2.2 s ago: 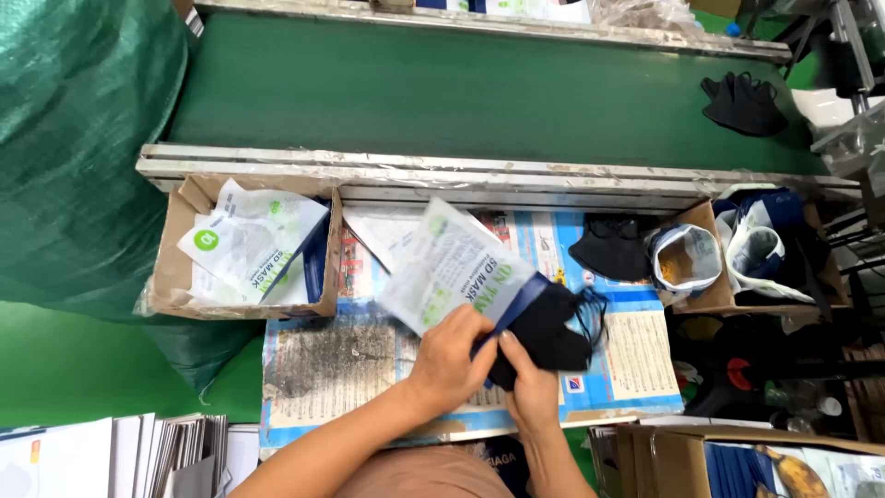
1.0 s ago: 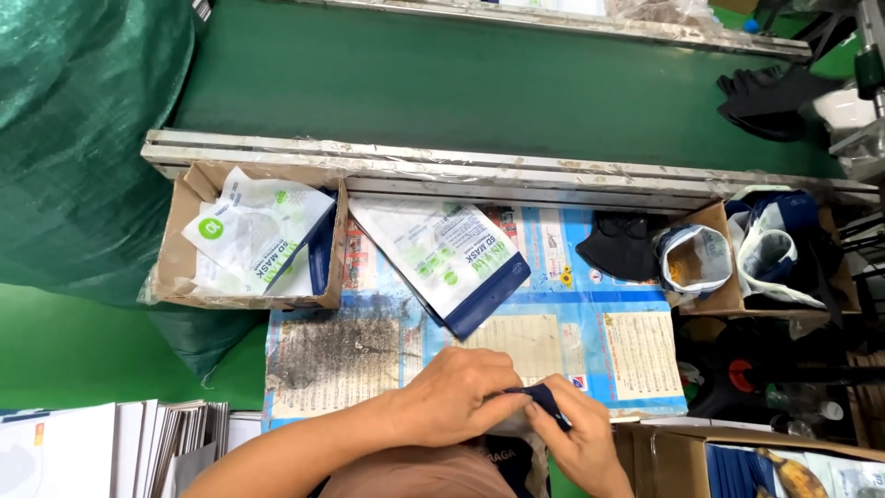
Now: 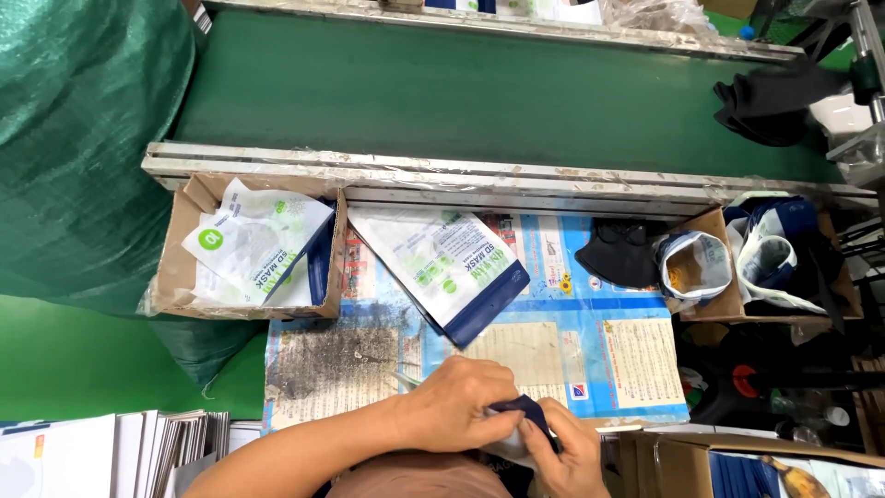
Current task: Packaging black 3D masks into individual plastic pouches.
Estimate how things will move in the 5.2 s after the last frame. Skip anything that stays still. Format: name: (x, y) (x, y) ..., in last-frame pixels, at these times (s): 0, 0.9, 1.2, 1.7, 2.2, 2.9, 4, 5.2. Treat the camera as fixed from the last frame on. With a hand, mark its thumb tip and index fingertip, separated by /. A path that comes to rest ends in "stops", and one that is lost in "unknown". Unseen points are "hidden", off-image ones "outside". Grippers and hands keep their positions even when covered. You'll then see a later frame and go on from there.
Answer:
white and navy mask pouch: (520, 422) (218, 24) hidden hidden hidden hidden hidden hidden
stack of black masks: (763, 109) (763, 109) (763, 109) (763, 109) (763, 109) (568, 89) (466, 413) (486, 437)
left hand: (515, 419)/(501, 412) (129, 34)/(139, 29) (407, 242)/(410, 239) (444, 355)/(443, 347) (438, 351)/(435, 346) (432, 354)/(430, 349) (378, 342)/(443, 364) (458, 431)/(493, 414)
right hand: (523, 423)/(527, 417) (566, 401)/(563, 417) (529, 392)/(531, 406) (514, 266)/(531, 216) (560, 130)/(597, 71) (589, 142)/(587, 121) (500, 462)/(487, 406) (482, 433)/(473, 372)

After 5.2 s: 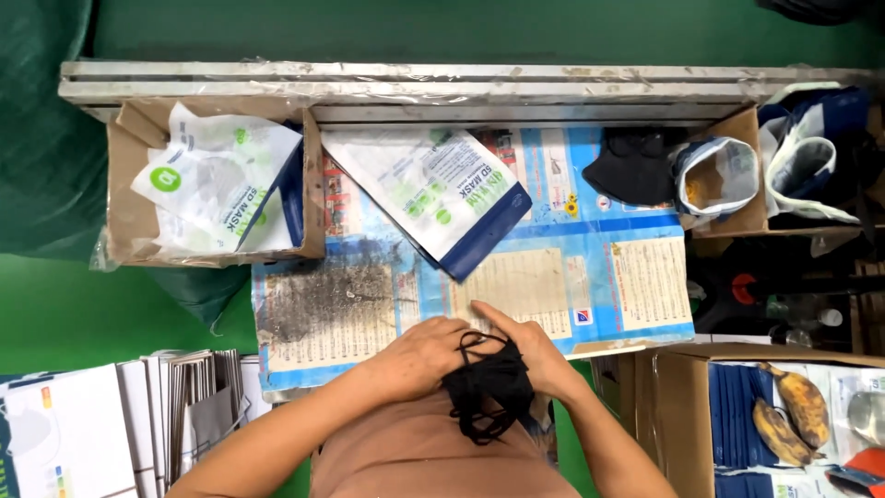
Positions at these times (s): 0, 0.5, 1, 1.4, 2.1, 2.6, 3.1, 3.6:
stack of black masks: (489, 387) (589, 259) (581, 254) (545, 245) (535, 326) hidden hidden hidden
white and navy mask pouch: (440, 194) (446, 185) (435, 180) (461, 189) (460, 234) (466, 318) (504, 359) (509, 341)
left hand: (459, 367)/(496, 350) (474, 253)/(477, 241) (482, 241)/(478, 235) (483, 258)/(484, 252) (504, 299)/(500, 274) (542, 369)/(545, 342) (529, 337)/(531, 322) (514, 315)/(504, 309)
right hand: (485, 366)/(474, 304) (556, 262)/(546, 252) (537, 263)/(530, 253) (507, 261)/(502, 248) (498, 325)/(508, 290) (503, 348)/(506, 325) (548, 338)/(565, 300) (537, 345)/(543, 340)

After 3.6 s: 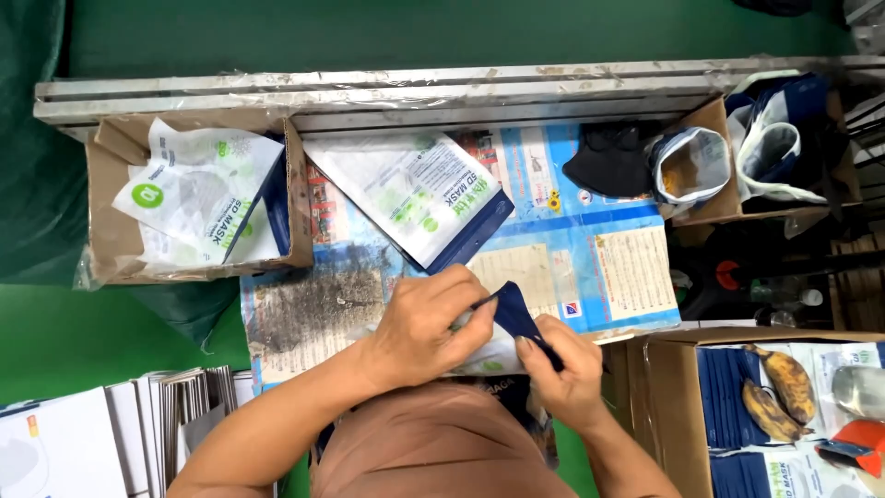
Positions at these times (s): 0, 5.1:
stack of black masks: (774, 6) outside
left hand: (492, 309)/(482, 304) (428, 267)/(412, 242)
right hand: (519, 338)/(526, 334) (617, 20)/outside

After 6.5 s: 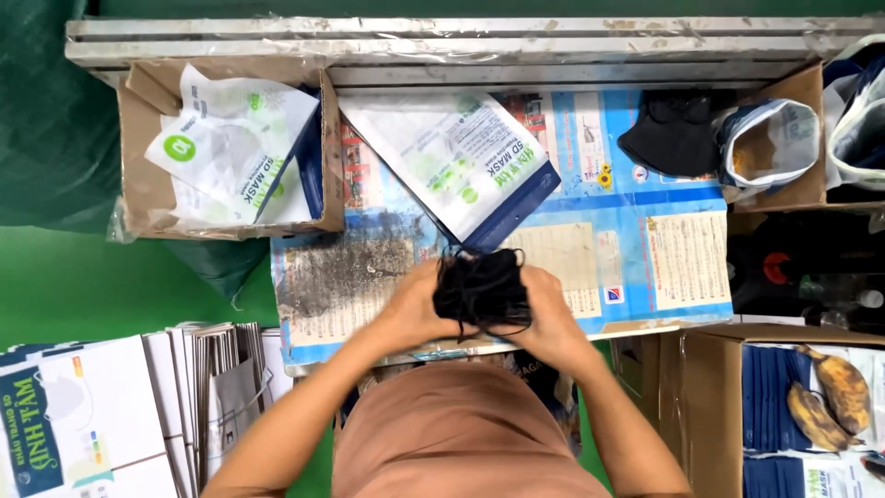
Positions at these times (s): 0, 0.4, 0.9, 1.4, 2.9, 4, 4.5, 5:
stack of black masks: (481, 289) (498, 355) (597, 245) (605, 233) hidden hidden hidden hidden
white and navy mask pouch: (463, 166) (463, 166) (463, 166) (451, 152) (540, 344) (538, 337) (529, 312) hidden
left hand: (482, 336)/(476, 279) (492, 341)/(503, 305) (504, 259)/(521, 229) (498, 220)/(500, 215) (594, 380)/(595, 329) (548, 315)/(537, 308) (528, 275)/(524, 265) outside
right hand: (487, 321)/(501, 276) (506, 333)/(509, 299) (570, 266)/(559, 247) (562, 243)/(561, 225) (534, 348)/(541, 333) (577, 342)/(578, 334) (593, 316)/(594, 302) (571, 292)/(575, 297)

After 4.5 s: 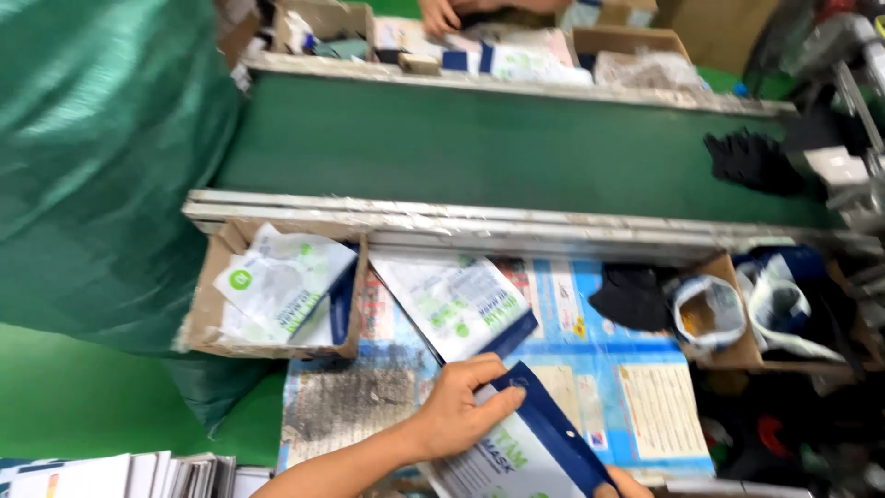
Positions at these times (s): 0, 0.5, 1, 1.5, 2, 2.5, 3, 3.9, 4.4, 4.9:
stack of black masks: (754, 160) (754, 160) (754, 160) (754, 160) (754, 160) (754, 160) (659, 141) (499, 382) (502, 460) (504, 482)
left hand: (516, 397)/(514, 391) (340, 203)/(338, 199) (452, 354)/(428, 311) (462, 341)/(440, 299) (481, 345)/(458, 301) (481, 334)/(457, 289) (474, 338)/(451, 294) (481, 409)/(470, 363) (417, 397)/(482, 422) (491, 476)/(512, 445)
right hand: (587, 471)/(588, 456) (567, 449)/(571, 456) (572, 321)/(577, 311) (553, 206)/(573, 194) (553, 206)/(571, 194) (553, 196)/(577, 161) (642, 175)/(652, 155) (526, 433)/(531, 392) outside/(525, 449) (507, 467)/(504, 422)

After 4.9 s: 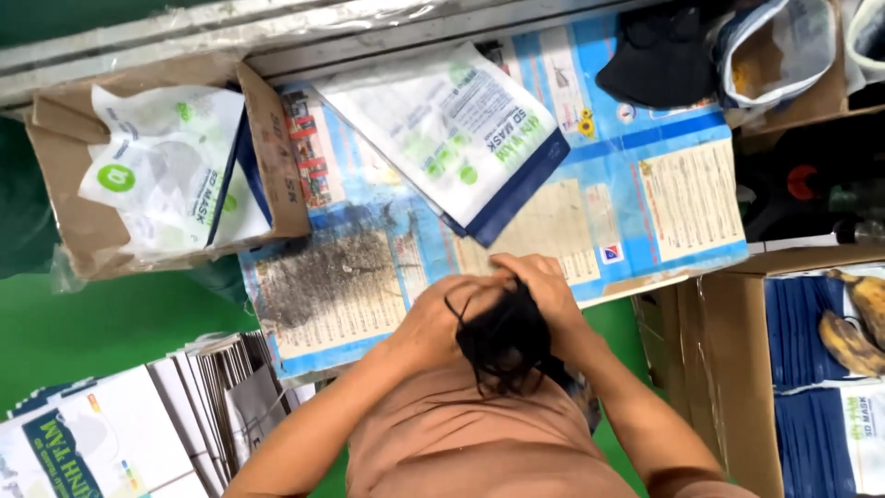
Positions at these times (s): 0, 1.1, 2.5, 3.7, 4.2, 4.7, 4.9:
stack of black masks: (503, 336) (622, 221) hidden hidden hidden hidden hidden
white and navy mask pouch: (454, 138) (440, 129) (514, 305) (537, 318) (508, 296) hidden hidden
left hand: (489, 324)/(510, 292) (497, 199)/(505, 186) (585, 365)/(582, 313) (546, 336)/(537, 322) (491, 252)/(482, 220) (307, 115)/(300, 102) (496, 248)/(496, 245)
right hand: (507, 304)/(499, 261) (556, 231)/(564, 210) (542, 312)/(550, 307) (549, 332)/(545, 317) unknown

